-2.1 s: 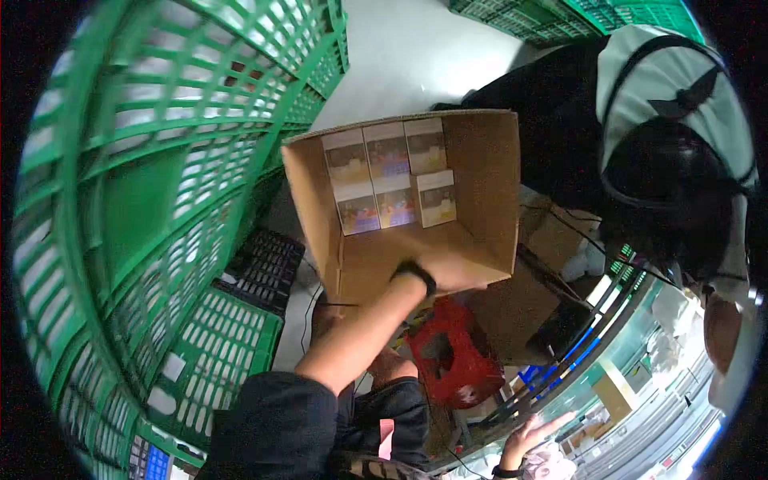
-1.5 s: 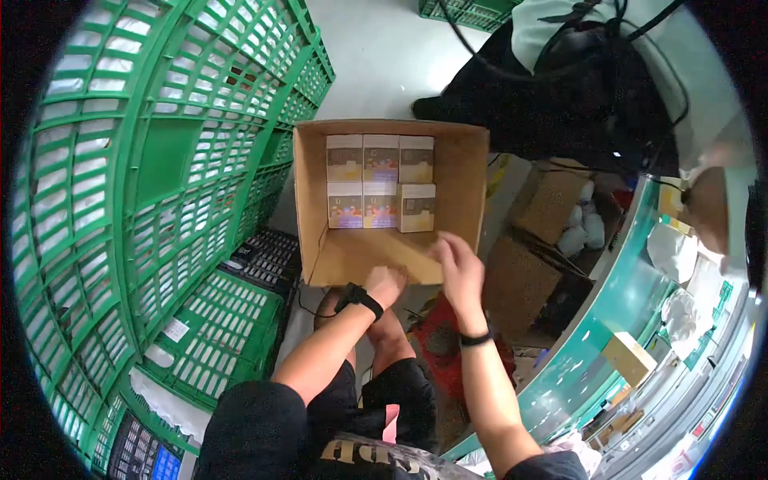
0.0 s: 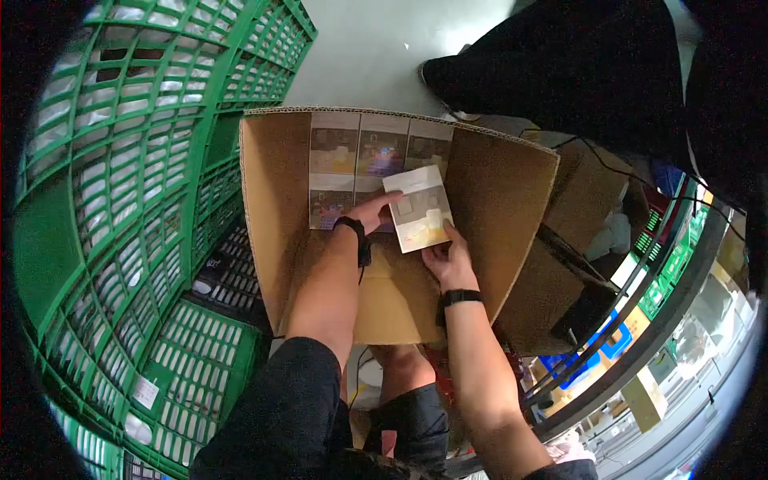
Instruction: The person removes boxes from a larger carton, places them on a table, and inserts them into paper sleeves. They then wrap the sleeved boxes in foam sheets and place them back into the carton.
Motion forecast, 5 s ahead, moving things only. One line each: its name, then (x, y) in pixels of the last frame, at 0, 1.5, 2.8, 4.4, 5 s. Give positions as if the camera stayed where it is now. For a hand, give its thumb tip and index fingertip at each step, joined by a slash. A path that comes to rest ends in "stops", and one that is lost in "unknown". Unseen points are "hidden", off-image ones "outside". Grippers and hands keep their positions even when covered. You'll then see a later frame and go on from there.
closed white and gold product box: (419, 209) (429, 212) (394, 224) hidden hidden
left hand: (402, 195)/(404, 195) (406, 220)/(397, 195) (363, 264)/(362, 248) unknown
right hand: (448, 218)/(437, 216) (424, 231)/(420, 224) (379, 218)/(370, 215) (461, 450)/(458, 441) (497, 458)/(496, 449)

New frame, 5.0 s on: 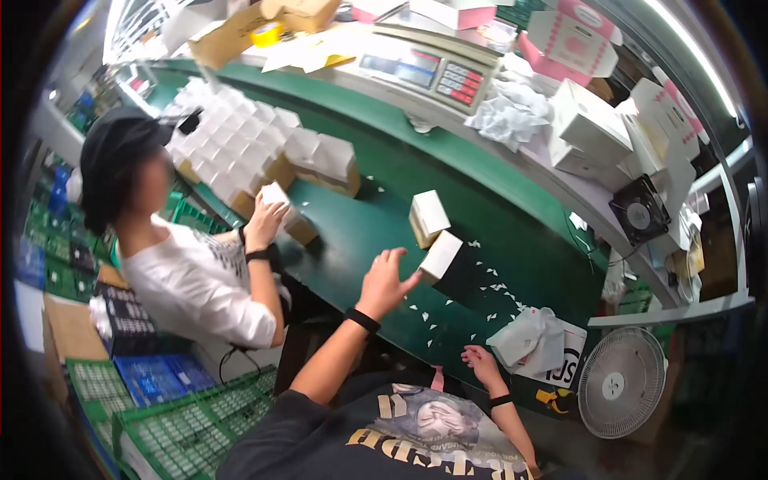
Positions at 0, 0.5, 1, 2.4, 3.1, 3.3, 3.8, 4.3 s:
closed white and gold product box: (439, 257) (436, 262) (444, 275) (434, 275) stops
white item in a foam bag: (540, 336) (540, 336) (543, 337) (471, 313) (472, 313) (468, 310) (467, 311) (462, 315)
left hand: (421, 275)/(409, 259) (420, 275)/(429, 247) (440, 297)/(455, 278) (459, 329)/(467, 318) (462, 322)/(465, 316) (436, 334)/(437, 333) (374, 367)/(372, 374) (385, 358)/(382, 353)
right hand: (469, 351)/(464, 348) (485, 354)/(484, 350) (531, 356)/(559, 336) (449, 335)/(485, 318) (469, 339)/(483, 319) (471, 340)/(483, 319) (472, 343)/(488, 323) (471, 349)/(483, 327)

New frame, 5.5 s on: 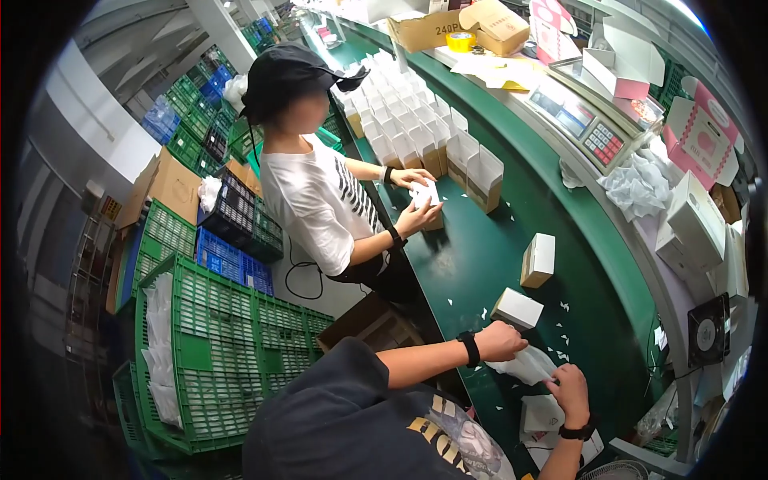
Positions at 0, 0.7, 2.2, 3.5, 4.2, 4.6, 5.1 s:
white item in a foam bag: (526, 365) (525, 356) (525, 365) (514, 368) (520, 379) (509, 372) (494, 394)
left hand: (513, 357)/(516, 346) (510, 359)/(526, 339) (500, 347)/(493, 341) (507, 356)/(503, 354) (506, 383)/(525, 364) (495, 380)/(508, 361) (494, 382)/(486, 371)
right hand: (547, 385)/(555, 380) (540, 382)/(547, 377) (545, 388)/(554, 383) (526, 375)/(525, 373) (533, 382)/(547, 368) (502, 390)/(525, 375) (496, 402)/(507, 392)

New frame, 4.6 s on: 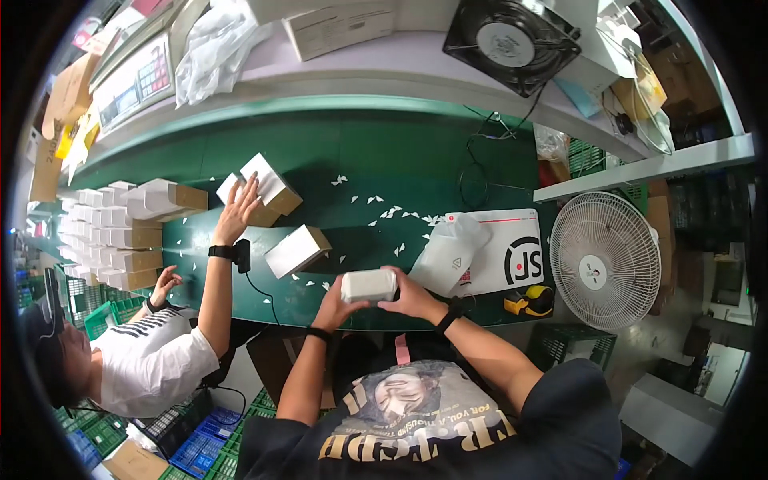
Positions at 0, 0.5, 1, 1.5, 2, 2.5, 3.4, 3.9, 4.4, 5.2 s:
white item in a foam bag: (368, 286) (383, 314) (411, 281) (411, 294) (405, 301) (399, 303) (418, 284) (423, 276) (362, 310) (349, 297)
open white and gold product box: (174, 199) (174, 199) (174, 199) (174, 199) (174, 199) (147, 209) (298, 265) (297, 269) (296, 269) (329, 277)
left hand: (368, 306)/(357, 280) (365, 314)/(352, 309) (289, 298)/(290, 290) (226, 209)/(224, 202) (205, 210)/(191, 197) (163, 202)/(156, 203) (325, 276)/(321, 277) (271, 277)/(259, 276) (295, 287)/(291, 288) (322, 301)/(325, 304)
right hand: (384, 302)/(383, 269) (393, 315)/(392, 293) (427, 282)/(427, 272) (425, 298)/(428, 285) (418, 307)/(421, 295) (413, 309)/(419, 295) (436, 277)/(436, 265) (441, 276)/(439, 261) (379, 305)/(372, 280) (356, 279)/(350, 282)

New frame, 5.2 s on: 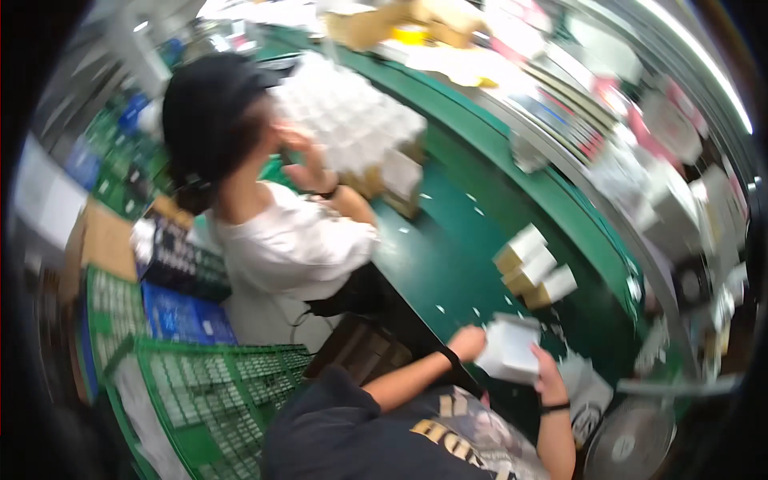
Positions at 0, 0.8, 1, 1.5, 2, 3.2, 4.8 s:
white item in a foam bag: (510, 352) (516, 351) (519, 344) (509, 345) (516, 341) (505, 340) (555, 434)
open white and gold product box: (510, 330) (506, 347) (510, 343) (516, 342) (520, 338) (513, 335) (518, 350)
left hand: (481, 341)/(476, 344) (491, 356)/(484, 354) (491, 350)/(484, 346) (500, 346)/(505, 333) (501, 347)/(501, 339) (487, 345)/(496, 335) (484, 356)/(501, 335)
right hand: (531, 344)/(518, 344) (537, 354)/(525, 356) (527, 359)/(529, 353) (511, 362)/(521, 340) (507, 360)/(517, 337) (509, 353)/(513, 337) (578, 433)/(562, 416)

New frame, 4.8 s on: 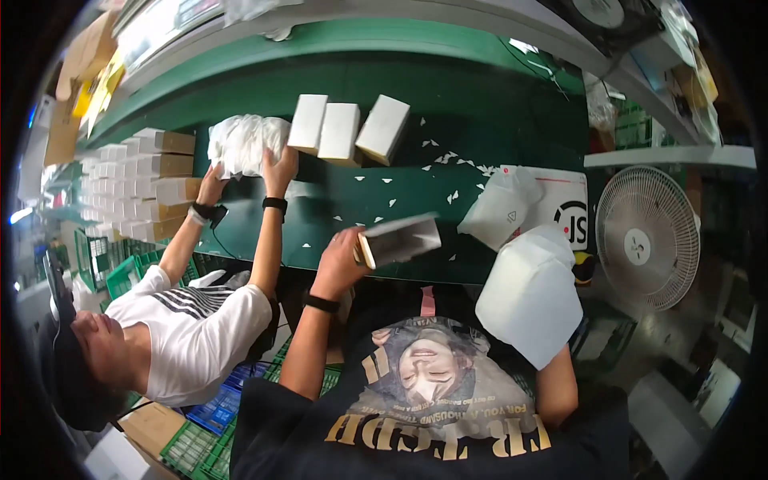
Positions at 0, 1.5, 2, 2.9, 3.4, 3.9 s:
white item in a foam bag: (529, 295) (431, 209) (425, 210) stops
open white and gold product box: (398, 241) (371, 267) (425, 302) (389, 289) (394, 292) (348, 264)
left hand: (376, 265)/(374, 230) (361, 292)/(340, 260) (389, 319)/(382, 296) (372, 321)/(358, 284) (379, 324)/(359, 280) (347, 291)/(324, 262)
right hand: (564, 274)/(532, 258) (446, 197)/(448, 193) (427, 326)/(404, 303) (422, 327)/(406, 296) (424, 353)/(397, 334) (452, 308)/(436, 294)

